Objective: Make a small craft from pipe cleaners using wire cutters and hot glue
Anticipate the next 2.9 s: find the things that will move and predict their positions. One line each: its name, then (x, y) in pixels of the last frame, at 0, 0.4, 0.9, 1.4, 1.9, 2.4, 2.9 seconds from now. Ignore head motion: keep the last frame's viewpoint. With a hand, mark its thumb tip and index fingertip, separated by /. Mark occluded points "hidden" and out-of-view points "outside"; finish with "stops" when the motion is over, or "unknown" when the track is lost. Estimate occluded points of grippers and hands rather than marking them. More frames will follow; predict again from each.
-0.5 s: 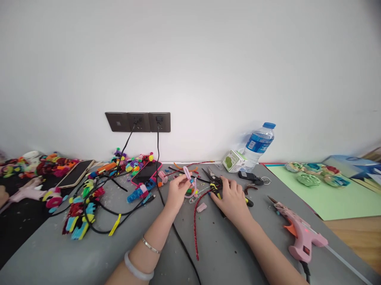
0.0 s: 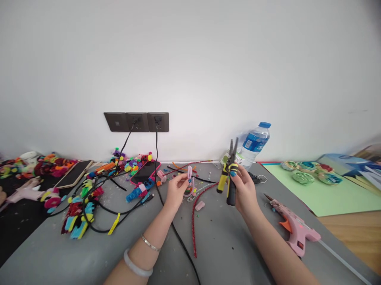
yellow and black pliers: (229, 170) (220, 177) (222, 177) (204, 197) (207, 194) (214, 186) (226, 179)
left hand: (192, 180)/(191, 176) (190, 180)/(190, 176) (185, 178)/(186, 174) (184, 179)/(188, 175) (184, 178)/(190, 176) (183, 179)/(188, 176) (187, 183)/(189, 183)
right hand: (231, 171)/(229, 164) (220, 178)/(215, 169) (216, 184)/(207, 177) (200, 200)/(193, 203) (202, 197)/(201, 201) (209, 192)/(209, 193) (221, 175)/(215, 180)

